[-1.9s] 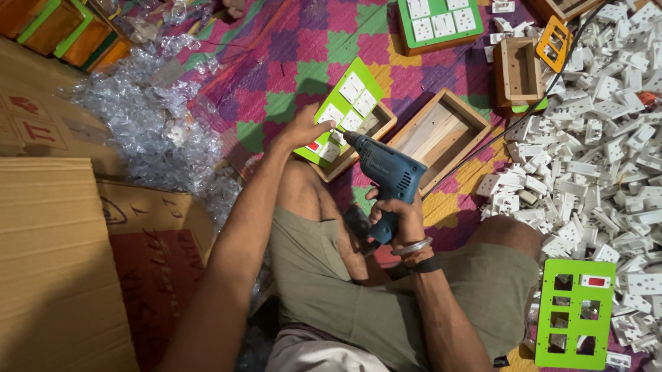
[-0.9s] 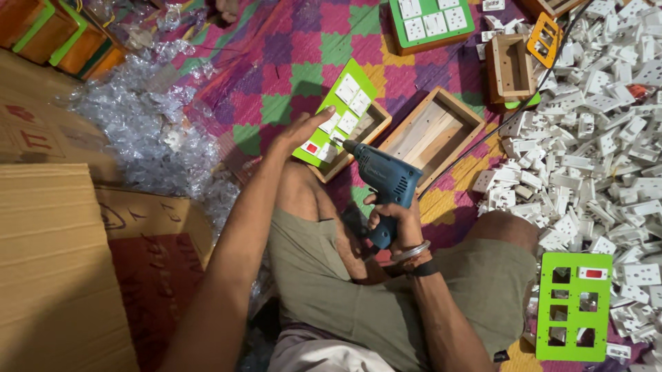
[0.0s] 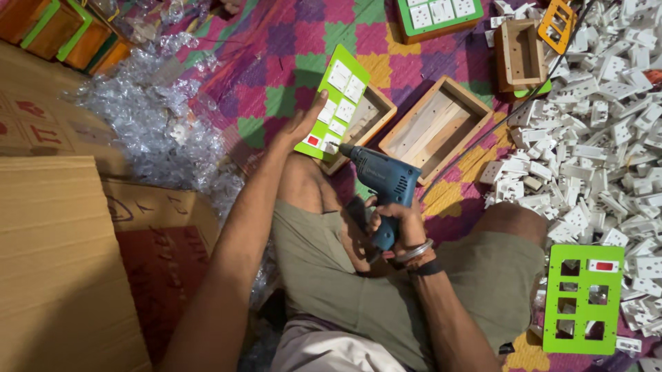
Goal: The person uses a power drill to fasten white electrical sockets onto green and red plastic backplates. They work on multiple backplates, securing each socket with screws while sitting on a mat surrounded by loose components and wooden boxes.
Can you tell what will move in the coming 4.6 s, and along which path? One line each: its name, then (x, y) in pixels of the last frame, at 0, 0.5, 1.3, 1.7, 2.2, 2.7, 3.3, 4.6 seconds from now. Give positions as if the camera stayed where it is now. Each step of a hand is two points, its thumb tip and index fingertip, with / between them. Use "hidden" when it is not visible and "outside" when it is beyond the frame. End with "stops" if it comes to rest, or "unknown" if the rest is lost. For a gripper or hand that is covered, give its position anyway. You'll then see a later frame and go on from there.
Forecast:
blue power drill: (386, 178) (384, 175) (387, 175) (388, 175) (388, 171) (410, 152) (407, 150) (422, 144)
lime green backplate with white sockets: (333, 103) (332, 104) (333, 104) (333, 105) (333, 105) (334, 107) (332, 110) (337, 116)
left hand: (323, 97)/(322, 101) (322, 98)/(315, 121) (320, 98)/(314, 123) (320, 98)/(315, 122) (326, 100)/(315, 116) (340, 94)/(338, 96) (337, 88)/(328, 108) (349, 70)/(345, 93)
right hand: (382, 210)/(373, 201) (382, 206)/(372, 197) (385, 206)/(374, 198) (386, 205)/(375, 196) (384, 201)/(374, 197) (407, 180)/(392, 170) (405, 178)/(391, 167) (418, 172)/(404, 158)

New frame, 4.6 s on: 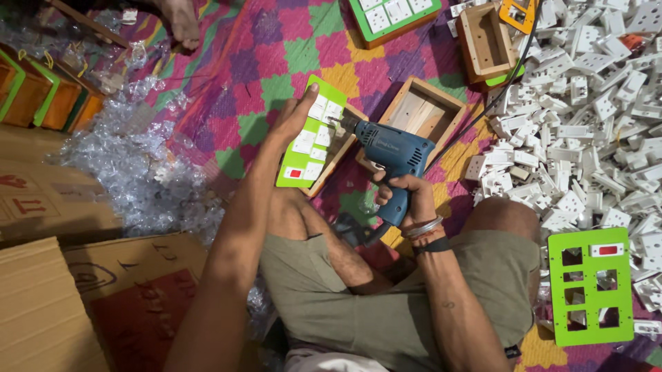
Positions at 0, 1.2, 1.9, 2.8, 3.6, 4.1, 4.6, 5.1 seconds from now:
blue power drill: (397, 151) (407, 146) (411, 149) (412, 150) (411, 150) (423, 147) (426, 146) (397, 152)
lime green backplate with white sockets: (311, 133) (314, 133) (318, 134) (318, 135) (317, 137) (315, 135) (297, 136) (291, 144)
left hand: (313, 88)/(317, 108) (316, 77)/(324, 96) (326, 84)/(330, 99) (331, 84)/(335, 106) (331, 81)/(328, 104) (323, 83)/(315, 83) (261, 161)/(258, 137) (264, 137)/(253, 114)
right hand: (397, 181)/(381, 167) (404, 177)/(390, 167) (408, 182)/(392, 174) (406, 181)/(392, 177) (407, 176)/(393, 168) (418, 172)/(403, 161) (425, 173)/(409, 156) (395, 186)/(382, 171)

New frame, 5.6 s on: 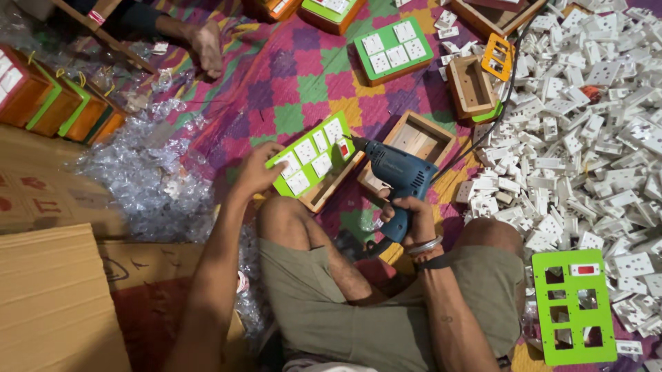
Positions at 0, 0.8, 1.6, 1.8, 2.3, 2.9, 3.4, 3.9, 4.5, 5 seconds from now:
blue power drill: (402, 172) (399, 169) (392, 176) (387, 178) (386, 178) (371, 186) (366, 187) (356, 191) (344, 199) (340, 204)
left hand: (285, 161)/(282, 150) (329, 142)/(334, 124) (324, 146)/(323, 133) (323, 145)/(322, 132) (324, 146)/(323, 133) (311, 154)/(307, 139) (311, 154)/(308, 137) (300, 164)/(303, 141) (302, 164)/(297, 152) (296, 168)/(290, 153)
right hand: (400, 201)/(388, 187) (396, 200)/(384, 186) (388, 208)/(376, 192) (383, 212)/(375, 189) (383, 210)/(375, 186) (368, 222)/(361, 193) (364, 224)/(360, 192) (354, 233)/(357, 189) (346, 237)/(354, 187) (342, 245)/(350, 190)

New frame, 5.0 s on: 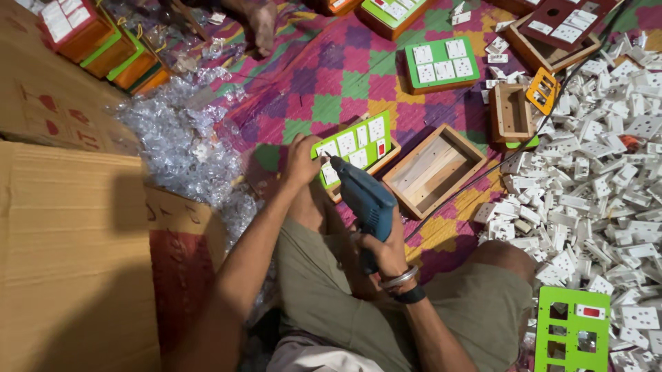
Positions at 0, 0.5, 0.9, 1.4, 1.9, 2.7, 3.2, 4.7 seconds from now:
blue power drill: (366, 197) (369, 196) (369, 197) (369, 197) (375, 193) (472, 188) (477, 189) (461, 233)
lime green backplate with white sockets: (352, 151) (352, 149) (353, 149) (353, 149) (351, 150) (352, 151) (356, 157) outside
rectangular wooden box: (357, 162) (357, 162) (357, 162) (357, 162) (357, 162) (357, 162) (362, 164) (412, 2)
left hand: (324, 157)/(321, 142) (326, 158)/(321, 145) (326, 158)/(321, 145) (326, 157)/(322, 145) (320, 155)/(319, 143) (357, 174)/(332, 126) (356, 193)/(346, 136) (416, 7)/outside
right hand: (360, 237)/(378, 187) (363, 236)/(378, 185) (362, 237)/(377, 188) (362, 237)/(377, 189) (370, 228)/(378, 192) (457, 206)/(457, 193) (463, 208)/(462, 192) (439, 235)/(431, 229)

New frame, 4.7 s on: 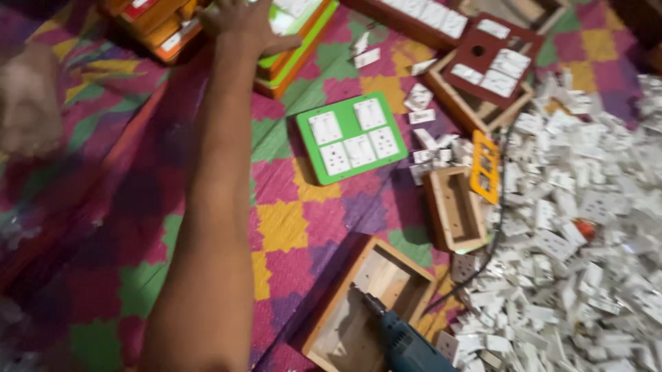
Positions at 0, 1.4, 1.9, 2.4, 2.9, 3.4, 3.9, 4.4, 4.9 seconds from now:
blue power drill: (412, 346) hidden hidden outside (400, 328) (400, 319) (401, 325) (396, 327) (397, 322)
lime green backplate with white sockets: (290, 16) hidden hidden outside stops
rectangular wooden box: (291, 43) hidden hidden (267, 26) stops
red backplate with white sockets: hidden outside outside outside (225, 288) (217, 279) (229, 282) (227, 281) (219, 271)
rectangular wooden box: hidden outside outside outside (233, 313) (222, 303) (232, 316) (237, 313) (242, 335)
left hand: (299, 41)/outside outside outside outside (183, 277)/(192, 252) (255, 314)/(225, 227) (262, 311)/(244, 230) (266, 306)/(246, 227) (278, 284)/(225, 225)
right hand: (386, 359)/(375, 341) outside outside outside (403, 339)/(378, 325) (411, 331)/(387, 316) (416, 337)/(385, 322) (409, 332)/(379, 323) (403, 332)/(382, 320)

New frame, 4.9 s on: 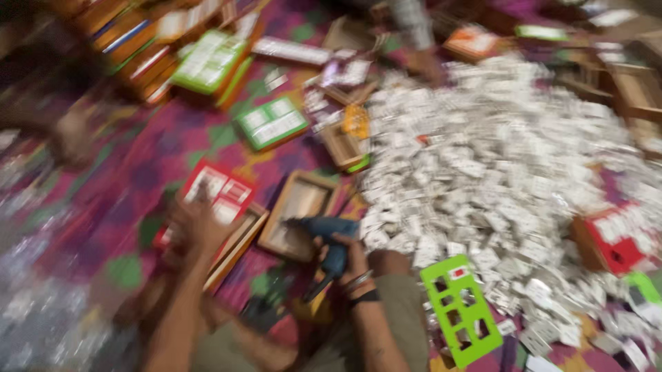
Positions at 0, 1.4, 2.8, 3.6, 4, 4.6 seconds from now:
blue power drill: (331, 232) (286, 237) (277, 249) (263, 262) (262, 261) (249, 274)
red backplate with white sockets: (205, 210) (229, 231) stops
left hand: (246, 220)/(204, 177) (233, 213)/(226, 196) (223, 224)/(217, 211) (211, 240)/(205, 228) (211, 242)/(205, 224) (202, 254)/(194, 241)
right hand: (335, 236)/(322, 236) (285, 272)/(290, 238) (282, 283)/(280, 252) (268, 298)/(265, 264) (265, 295)/(269, 268) (258, 312)/(256, 275)

